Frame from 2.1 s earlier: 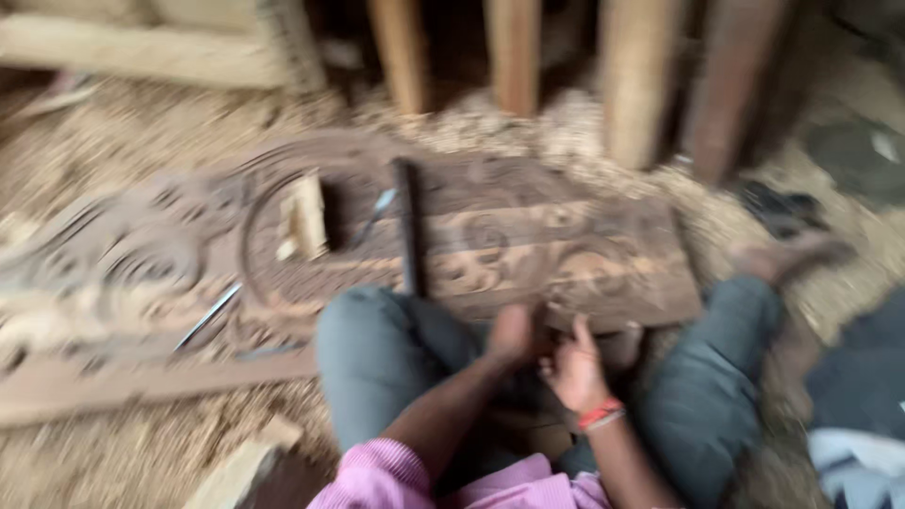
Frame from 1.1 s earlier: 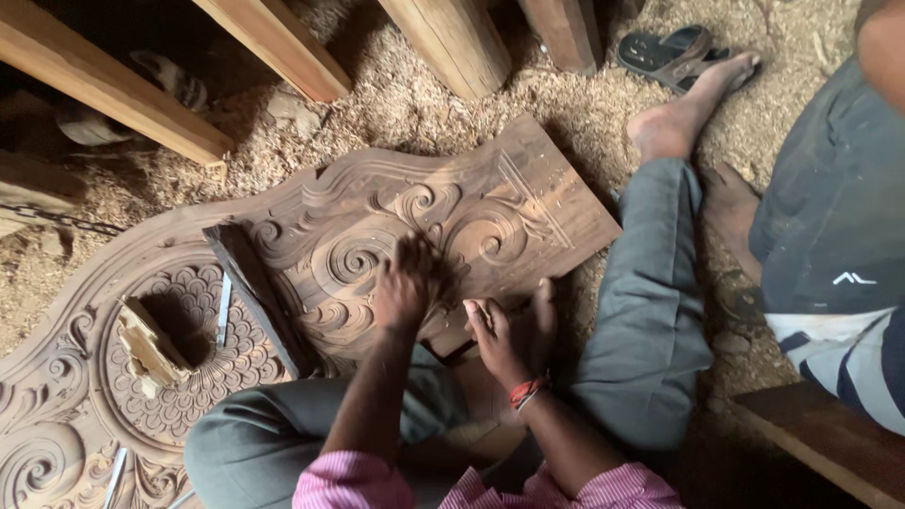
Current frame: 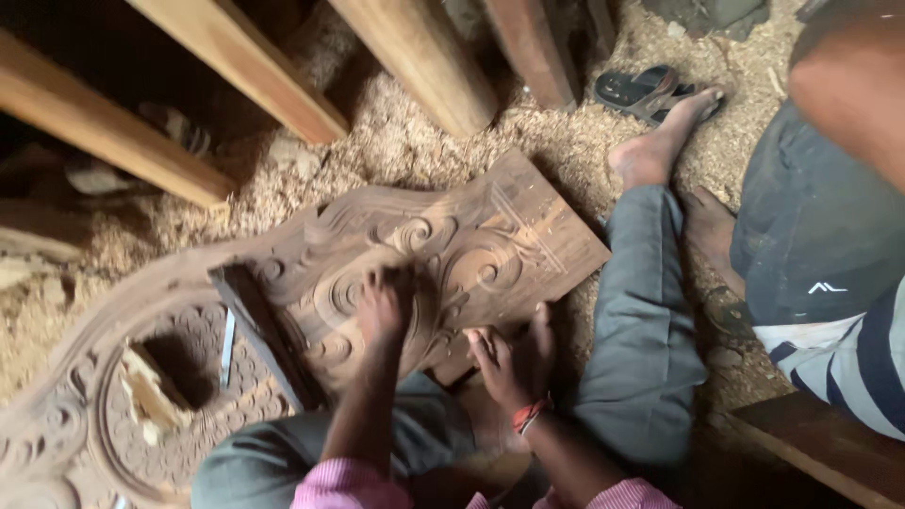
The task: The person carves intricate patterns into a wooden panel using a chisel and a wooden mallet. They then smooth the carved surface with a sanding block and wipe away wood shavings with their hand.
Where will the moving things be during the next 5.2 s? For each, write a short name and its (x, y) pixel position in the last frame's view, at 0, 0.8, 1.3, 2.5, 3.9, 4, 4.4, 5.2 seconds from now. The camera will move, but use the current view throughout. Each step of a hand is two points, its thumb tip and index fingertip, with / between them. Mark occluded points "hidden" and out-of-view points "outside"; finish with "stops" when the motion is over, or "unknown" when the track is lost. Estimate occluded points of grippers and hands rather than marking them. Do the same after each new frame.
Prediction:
small yellow-green sanding block: hidden hidden (450, 360) hidden (405, 290) (410, 289) (405, 295) (392, 289)
left hand: (397, 283)/(390, 264) (429, 347)/(424, 353) (442, 353)/(442, 362) (438, 355)/(423, 327) (439, 362)/(433, 343) (440, 361)/(434, 343) (445, 349)/(429, 329) (457, 356)/(446, 331)
right hand: (473, 333)/(463, 332) (471, 330)/(462, 330) (454, 372)/(463, 368) (413, 313)/(399, 298) (412, 304)/(411, 296) (411, 302)/(415, 296) (410, 299)/(403, 293) (395, 296)/(395, 288)

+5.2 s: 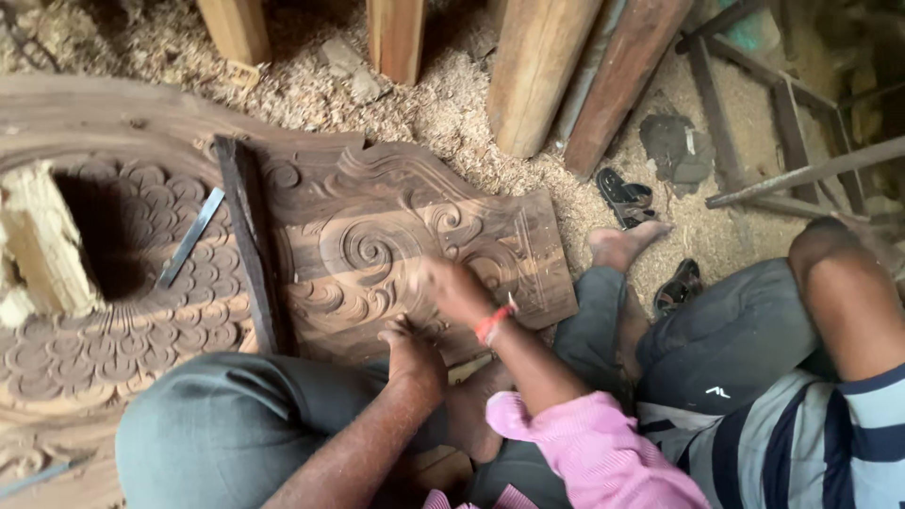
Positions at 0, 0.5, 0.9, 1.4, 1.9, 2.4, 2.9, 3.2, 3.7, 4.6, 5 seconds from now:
small yellow-green sanding block: (414, 279) (406, 294) (393, 321) (410, 281) (416, 296) (378, 242) (406, 284) (421, 283) (422, 277) (461, 334) (369, 330)
left hand: (433, 367)/(420, 337) (440, 382)/(429, 360) (442, 396)/(434, 376) (446, 393)/(439, 377) (442, 402)/(438, 383) (427, 340)/(415, 303) (425, 352)/(407, 314) (421, 351)/(405, 311) (428, 357)/(404, 308) (412, 358)/(395, 327) (400, 304)/(389, 305)
right hand: (416, 287)/(418, 279) (419, 298)/(416, 289) (407, 321)/(413, 314) (413, 299)/(412, 287) (409, 302)/(413, 295) (402, 253)/(389, 243) (423, 279)/(420, 268) (433, 291)/(426, 263) (431, 286)/(420, 262) (458, 339)/(448, 328) (454, 349)/(445, 335)

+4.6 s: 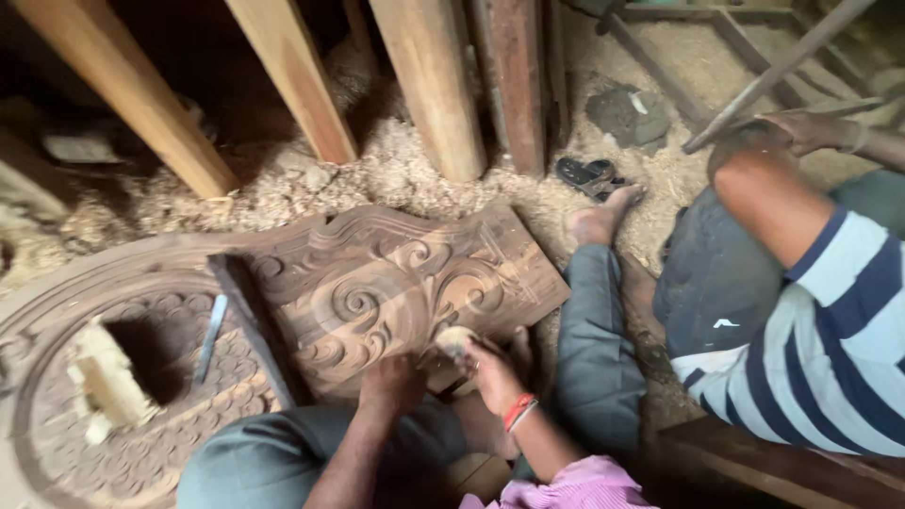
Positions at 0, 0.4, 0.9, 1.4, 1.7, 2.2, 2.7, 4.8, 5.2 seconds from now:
small yellow-green sanding block: (452, 338) (365, 345) (239, 356) (200, 354) stops
long dark wooden mallet: (259, 332) (259, 332) (259, 332) (259, 332) (259, 332) (240, 321) (215, 319) (462, 325) (517, 329)
thin steel chisel: hidden hidden hidden hidden hidden hidden hidden (430, 320) (459, 310)
left hand: (429, 375)/(410, 353) (389, 326)/(384, 331) (227, 377)/(216, 365) outside (200, 506)/(194, 493) (286, 364)/(272, 351) (277, 364)/(267, 357) (431, 340)/(426, 330) (468, 321)/(465, 337)
right hand: (460, 345)/(450, 339) (465, 357)/(457, 348) (479, 346)/(465, 338) (477, 348)/(462, 343) (459, 352)/(446, 348) (473, 360)/(464, 359) (461, 367)/(455, 367) (493, 330)/(480, 316) (515, 309)/(513, 313)

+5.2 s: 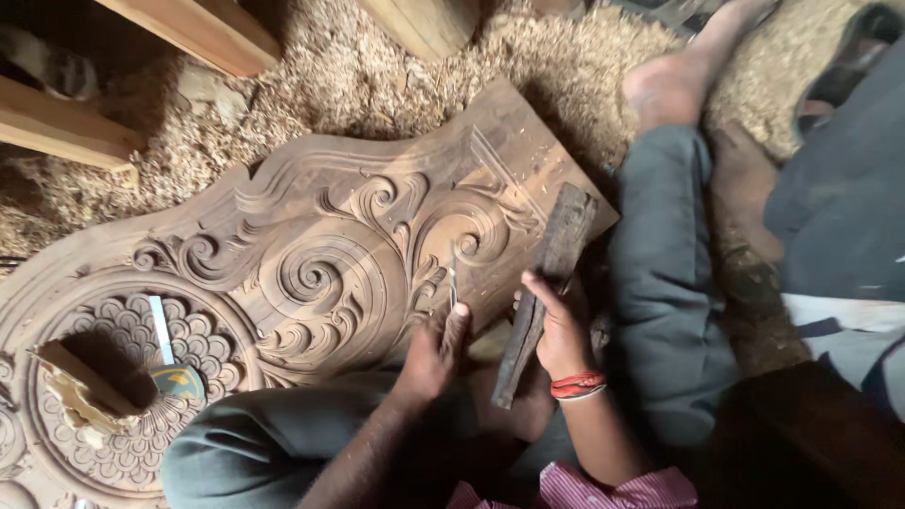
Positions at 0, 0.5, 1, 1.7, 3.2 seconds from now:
long dark wooden mallet: (544, 294) (520, 261) (529, 270) (527, 269) (534, 274)
thin steel chisel: (452, 287) (469, 284) (494, 280) (530, 251) (536, 253)
left hand: (462, 310)/(468, 319) (469, 299)/(480, 290) (473, 304)/(479, 289) (519, 271)/(524, 247) (528, 249)/(526, 249)
right hand: (532, 278)/(533, 278) (540, 276)/(529, 275) (543, 271)/(541, 269) (551, 283)/(547, 270) (545, 291)/(567, 276)

